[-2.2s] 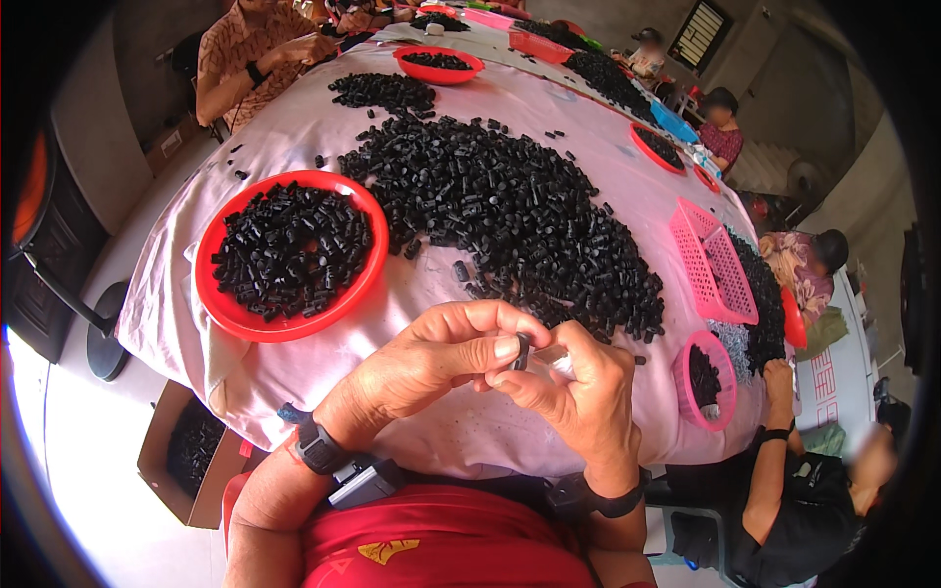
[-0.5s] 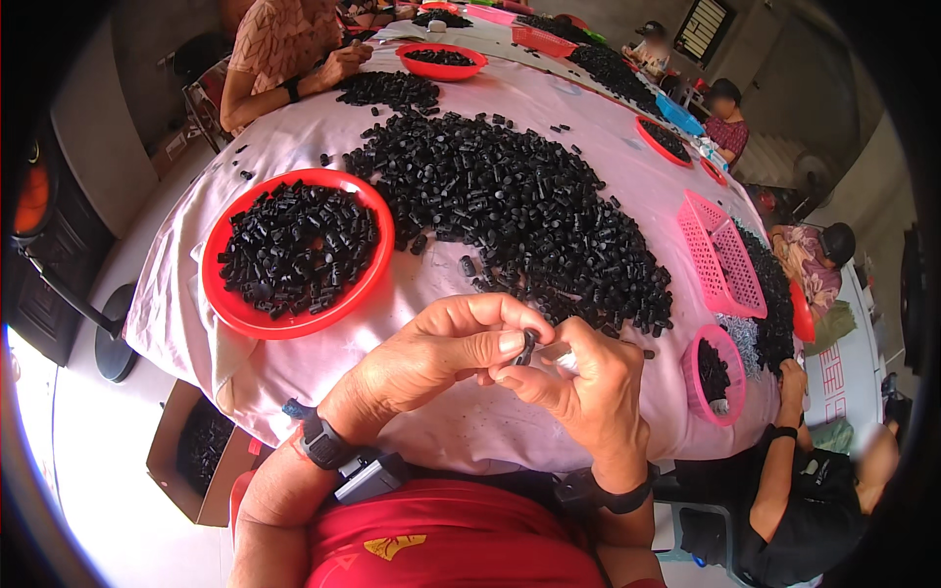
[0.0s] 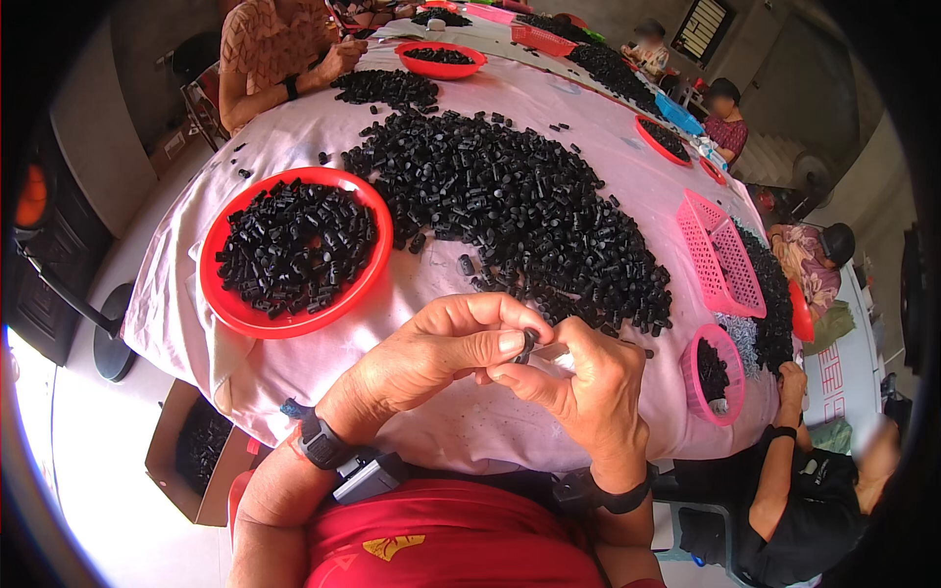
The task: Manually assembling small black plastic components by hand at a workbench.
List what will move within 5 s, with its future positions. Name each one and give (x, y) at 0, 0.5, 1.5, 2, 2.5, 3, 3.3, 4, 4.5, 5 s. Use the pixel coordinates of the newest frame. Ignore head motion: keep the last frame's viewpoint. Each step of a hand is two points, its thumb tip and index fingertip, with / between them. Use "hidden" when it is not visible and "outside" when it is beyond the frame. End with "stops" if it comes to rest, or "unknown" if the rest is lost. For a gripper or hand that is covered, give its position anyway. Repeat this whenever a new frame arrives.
small blade with white-wrapped handle: (557, 354) (553, 358) (555, 353) (555, 354) (569, 358) (576, 363) (583, 359) (560, 352) stops
left hand: (520, 338)/(547, 331) (520, 338)/(547, 335) (521, 337)/(546, 335) (522, 338)/(547, 336) (516, 330)/(542, 329) (510, 323)/(536, 320) (508, 317)/(537, 316) (519, 330)/(544, 333) stops
right hand: (493, 372)/(549, 349) (495, 374)/(548, 352) (495, 375)/(551, 350) (494, 375)/(549, 353) (506, 373)/(553, 351) (533, 362)/(542, 331) (532, 354)/(553, 332) (493, 378)/(550, 347) (491, 380)/(549, 354) (493, 378)/(552, 358)

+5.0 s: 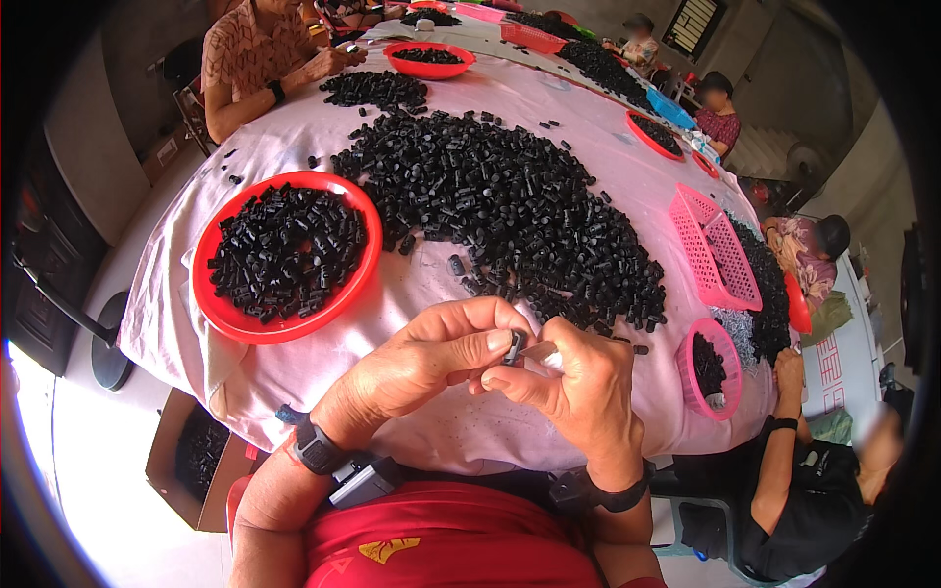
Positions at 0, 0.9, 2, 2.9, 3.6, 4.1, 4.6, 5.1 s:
small blade with white-wrapped handle: (547, 353) (543, 353) (577, 356) (554, 354) (545, 351) (539, 350) stops
left hand: (508, 333)/(532, 338) (507, 332)/(532, 339) (497, 314)/(528, 308) (502, 323)/(529, 326) (508, 333)/(535, 334) (504, 331)/(531, 332) stops
right hand: (482, 379)/(542, 357) (481, 378)/(535, 351) (524, 348)/(539, 323) (489, 371)/(537, 347) (485, 378)/(535, 348) (476, 376)/(528, 346) (480, 369)/(526, 344) (479, 365)/(522, 346)

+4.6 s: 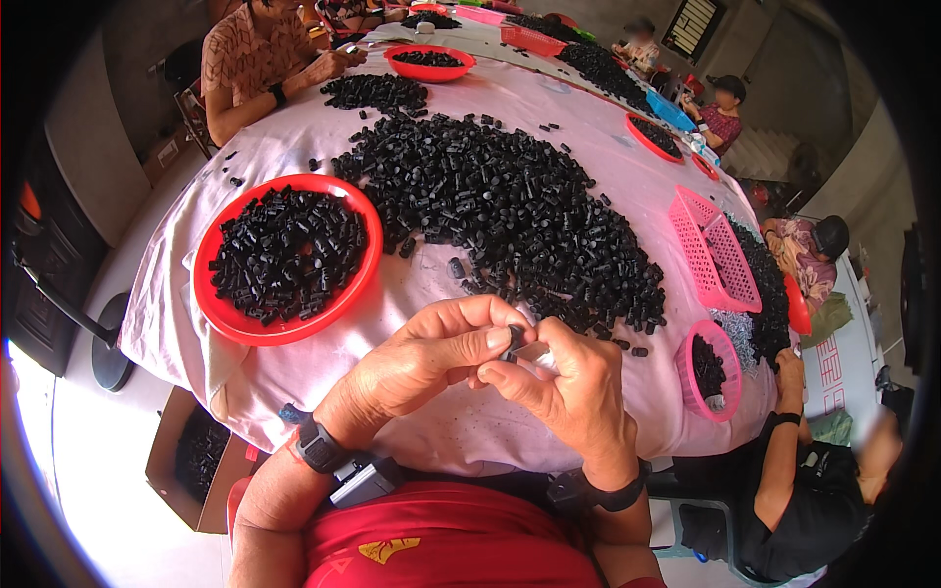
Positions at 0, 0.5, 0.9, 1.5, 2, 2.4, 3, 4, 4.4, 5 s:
small blade with white-wrapped handle: (538, 351) (534, 349) (535, 350) (552, 353) (548, 351) (549, 352) (548, 352) (569, 357) (562, 363) (551, 351)
left hand: (504, 331)/(531, 332) (504, 329)/(528, 330) (504, 330)/(529, 329) (493, 323)/(525, 327) (509, 337)/(540, 334) (509, 337)/(539, 335) (511, 335)/(540, 334) (497, 316)/(528, 314) (500, 326)/(526, 318) (509, 332)/(534, 336)
right hand: (480, 371)/(526, 346) (479, 367)/(522, 348) (484, 365)/(524, 348) (492, 367)/(539, 358) (484, 380)/(540, 348) (486, 380)/(540, 348) (485, 379)/(541, 350) (522, 356)/(533, 326) (511, 354)/(532, 343) (491, 371)/(537, 346)

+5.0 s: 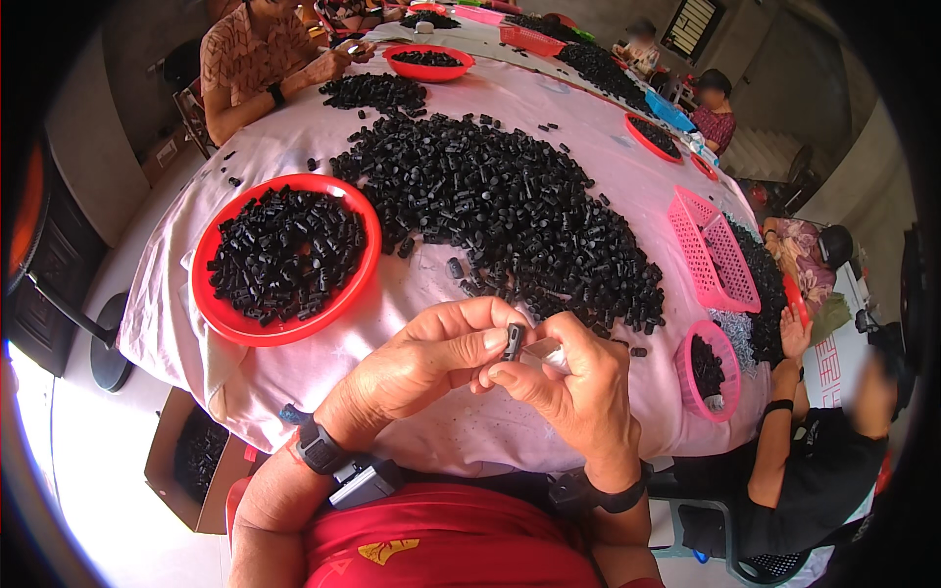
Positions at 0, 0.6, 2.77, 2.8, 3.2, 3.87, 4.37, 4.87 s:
small blade with white-wrapped handle: (548, 351) (540, 355) (549, 300) (557, 296) (567, 304) (609, 317) (537, 364) (501, 349)
small black plastic component: (513, 343) (502, 321) hidden hidden hidden hidden hidden hidden
bunch of black plastic components: hidden hidden (499, 327) (500, 327) (491, 323) (486, 319) (480, 318) (476, 316)
left hand: (506, 333)/(531, 336) (492, 311)/(513, 316) (461, 337)/(475, 299) (458, 339)/(474, 304) (439, 341)/(460, 300) (420, 346)/(436, 318) (415, 345)/(427, 322) (405, 362)/(412, 347)
right hand: (489, 372)/(534, 346) (491, 359)/(531, 360) (531, 297)/(542, 280) (539, 294)/(548, 279) (555, 307)/(570, 307) (599, 317)/(612, 316) (519, 364)/(531, 356) (496, 357)/(509, 347)

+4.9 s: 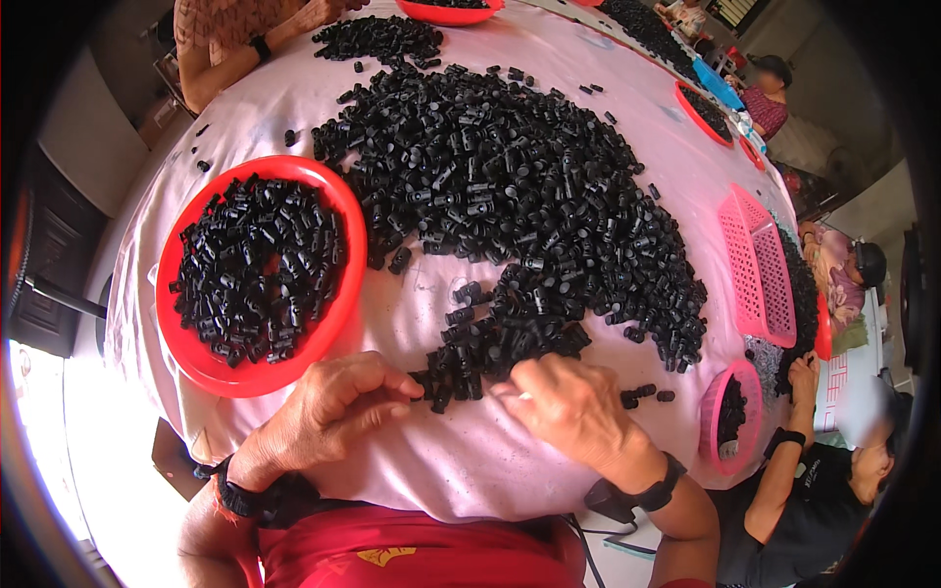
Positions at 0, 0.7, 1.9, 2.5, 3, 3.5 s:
small blade with white-wrapped handle: (515, 390) (531, 438) (554, 412) (534, 404) (546, 421) (540, 445)
left hand: (399, 411)/(407, 393) (393, 427)/(403, 414) (389, 484)/(394, 460) (373, 479)/(373, 472) (406, 394)/(404, 359) (435, 404)/(426, 381)
right hand: (507, 397)/(524, 390) (504, 444)/(508, 412) (529, 398)/(540, 388) (512, 392)/(528, 389) (505, 415)/(518, 415) (489, 441)/(502, 435)

